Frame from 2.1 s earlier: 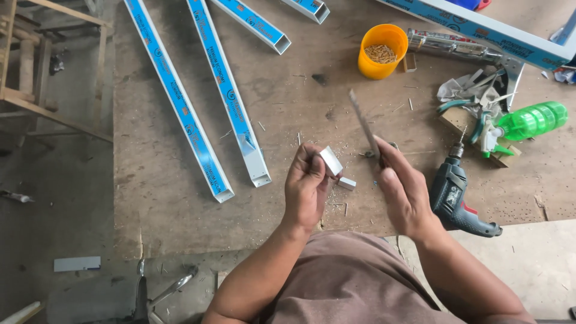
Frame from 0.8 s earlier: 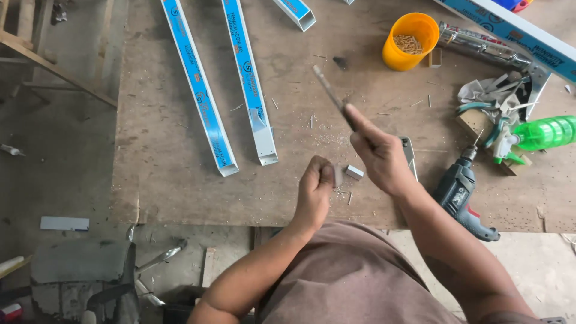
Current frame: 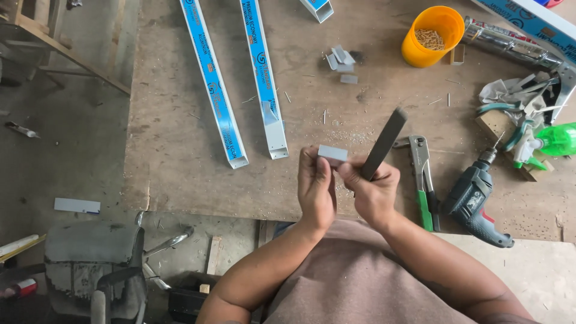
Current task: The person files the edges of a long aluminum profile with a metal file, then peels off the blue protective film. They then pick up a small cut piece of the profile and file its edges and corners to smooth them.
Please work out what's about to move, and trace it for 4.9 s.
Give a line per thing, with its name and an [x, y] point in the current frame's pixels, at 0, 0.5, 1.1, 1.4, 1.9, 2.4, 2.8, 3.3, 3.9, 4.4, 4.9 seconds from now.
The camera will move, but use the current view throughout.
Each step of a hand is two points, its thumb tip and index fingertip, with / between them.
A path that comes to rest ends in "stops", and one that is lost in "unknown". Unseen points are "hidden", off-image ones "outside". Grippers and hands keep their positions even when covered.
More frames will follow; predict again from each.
flat metal file: [383, 144] [348, 158] [344, 164] [372, 119] [370, 63] [372, 74] [380, 97] [339, 156] [347, 150] [329, 165] [355, 178]
small aluminum angle piece: [332, 155] [323, 163] [310, 153] [300, 150] [345, 172] stops
small aluminum angle piece: [349, 79] [349, 79] [349, 79] [349, 79] [352, 84] [347, 79] [340, 107] [320, 139] [312, 151] [307, 158] [277, 166]
left hand: [319, 162]/[329, 163] [308, 163]/[319, 167] [296, 151]/[300, 155] [291, 145]/[295, 151] [346, 179]/[340, 173] [323, 152]/[325, 149] [331, 130]/[340, 122] [303, 144]/[311, 144] [296, 146]/[298, 143] [321, 161]/[311, 159] [300, 168]/[301, 171]
right hand: [340, 165]/[343, 163] [371, 185]/[363, 165] [363, 177]/[353, 173] [376, 147]/[385, 119] [357, 91]/[364, 90] [353, 89]/[361, 88] [354, 134]/[358, 140] [364, 176]/[351, 166] [367, 168]/[357, 161] [354, 183]/[342, 175] [363, 192]/[360, 193]

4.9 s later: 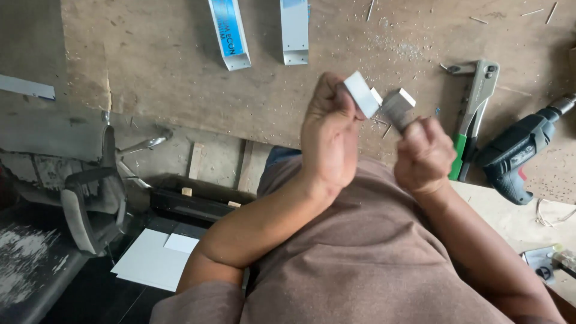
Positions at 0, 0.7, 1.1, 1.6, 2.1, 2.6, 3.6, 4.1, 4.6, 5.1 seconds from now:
flat metal file: [399, 112] [382, 100] [406, 102] [376, 87] [369, 82] [356, 134] [363, 134] [400, 108] [428, 87] [335, 118]
small aluminum angle piece: [361, 95] [341, 97] [326, 98] [364, 114] [345, 105] [337, 106] [327, 120] [333, 125] [340, 97] [320, 74]
left hand: [344, 91]/[345, 95] [329, 98]/[324, 102] [314, 98]/[312, 105] [358, 121]/[360, 134] [344, 114]/[347, 127] [339, 126]/[335, 134] [333, 122]/[332, 134] [333, 128]/[334, 143] [327, 123]/[346, 110] [311, 104]/[320, 105]
right hand: [405, 133]/[398, 133] [401, 120]/[393, 119] [418, 131]/[415, 121] [367, 138]/[375, 135] [397, 121]/[386, 87] [389, 152]/[382, 130] [399, 148]/[385, 131] [394, 142]/[391, 114] [348, 130]/[364, 124] [361, 137]/[355, 122]

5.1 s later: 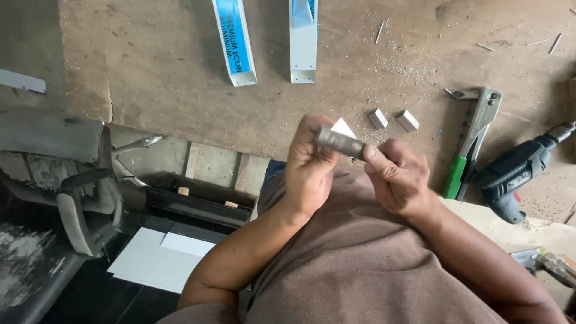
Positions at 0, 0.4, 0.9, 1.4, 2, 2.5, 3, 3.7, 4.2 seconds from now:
flat metal file: [344, 144] [365, 135] [417, 108] [415, 111] [405, 153] [371, 105] [387, 128] [381, 170] [377, 167]
small aluminum angle piece: [343, 130] [330, 131] [356, 148] [363, 170] [368, 172] [354, 147] [363, 171] [365, 168] [371, 153]
left hand: [327, 143]/[334, 140] [324, 133]/[317, 127] [348, 145]/[350, 160] [358, 164]/[359, 177] [361, 162]/[365, 180] [342, 138]/[350, 150] [359, 162]/[359, 177] [363, 163]/[362, 176] [374, 148]/[373, 164]
right hand: [369, 164]/[364, 151] [390, 150]/[380, 142] [389, 160]/[391, 132] [378, 162]/[380, 170] [378, 170]/[378, 168] [395, 150]/[384, 123] [381, 170]/[381, 171] [411, 191]/[405, 173] [402, 184]/[398, 161]

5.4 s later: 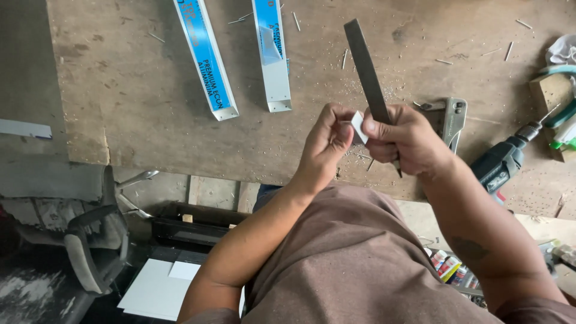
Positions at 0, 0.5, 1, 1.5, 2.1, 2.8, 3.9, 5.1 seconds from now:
flat metal file: [370, 83] [340, 149] [374, 134] [357, 156] [366, 150] [380, 150] [377, 141] [329, 166]
small aluminum angle piece: [358, 127] [340, 133] [333, 147] [323, 151] [309, 150] [354, 183] [333, 183] [318, 151]
left hand: [343, 128]/[355, 123] [328, 139]/[325, 141] [317, 142]/[319, 144] [312, 147]/[310, 154] [294, 145]/[294, 152] [343, 171]/[348, 183] [326, 174]/[330, 187] [306, 160]/[312, 154]
right hand: [364, 126]/[371, 137] [372, 172]/[363, 153] [400, 161]/[392, 149] [382, 166]/[371, 163] [388, 171]/[379, 165] [350, 187]/[354, 183] [398, 162]/[385, 139] [362, 192]/[354, 172]

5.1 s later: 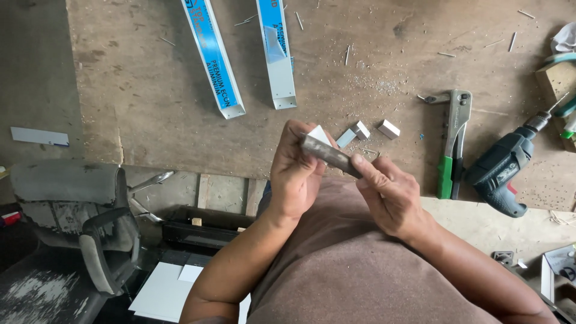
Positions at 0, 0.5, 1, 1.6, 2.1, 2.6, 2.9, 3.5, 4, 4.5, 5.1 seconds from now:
flat metal file: [331, 156] [330, 155] [373, 151] [367, 146] [364, 183] [389, 118] [393, 23] outside [383, 90] [345, 164] [338, 154]
small aluminum angle piece: [319, 136] [319, 135] [322, 141] [353, 167] [350, 166] [332, 150] [351, 132] [346, 138] stops
small aluminum angle piece: hidden hidden hidden hidden hidden hidden hidden outside [348, 126] [331, 139] [322, 141]
left hand: [307, 145]/[313, 141] [312, 139]/[312, 139] [310, 136]/[314, 140] [348, 164]/[352, 175] [343, 158]/[345, 172] [321, 145]/[326, 154] [343, 138]/[348, 129] [331, 120]/[332, 112] [334, 125]/[339, 127] [313, 136]/[314, 138] [310, 145]/[304, 150]
right hand: [365, 181]/[355, 160] [364, 167]/[352, 163] [394, 180]/[389, 162] [345, 174]/[349, 163] [399, 186]/[385, 188] [410, 145]/[405, 126] [388, 56]/[388, 45] outside [381, 132]/[380, 112] [375, 174]/[363, 171] [372, 159]/[355, 156]

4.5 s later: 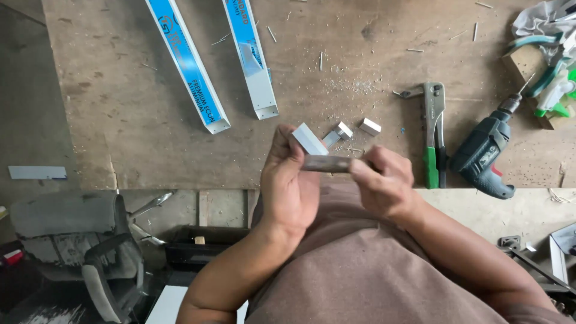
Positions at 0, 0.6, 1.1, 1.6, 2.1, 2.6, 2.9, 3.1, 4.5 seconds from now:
flat metal file: [329, 164] [322, 155] [335, 98] [402, 104] [416, 121] [348, 150] [320, 162] [332, 162] [328, 168]
small aluminum angle piece: [309, 140] [302, 144] [319, 173] [333, 151] [325, 150] [304, 158] [312, 145] [312, 148] [311, 150]
left hand: [291, 140]/[292, 141] [291, 149]/[285, 155] [310, 164]/[313, 173] [274, 163]/[301, 156] [316, 164]/[325, 151] [285, 157]/[296, 157] [294, 145]/[297, 152] [298, 149]/[298, 157] [296, 146]/[299, 156]
right hand: [359, 171]/[347, 168] [355, 156]/[338, 155] [340, 129]/[337, 96] [344, 153]/[353, 154] [336, 164]/[341, 163] [374, 170]/[365, 153] [359, 165]/[349, 163] [358, 158]/[353, 168] [361, 166]/[348, 170]

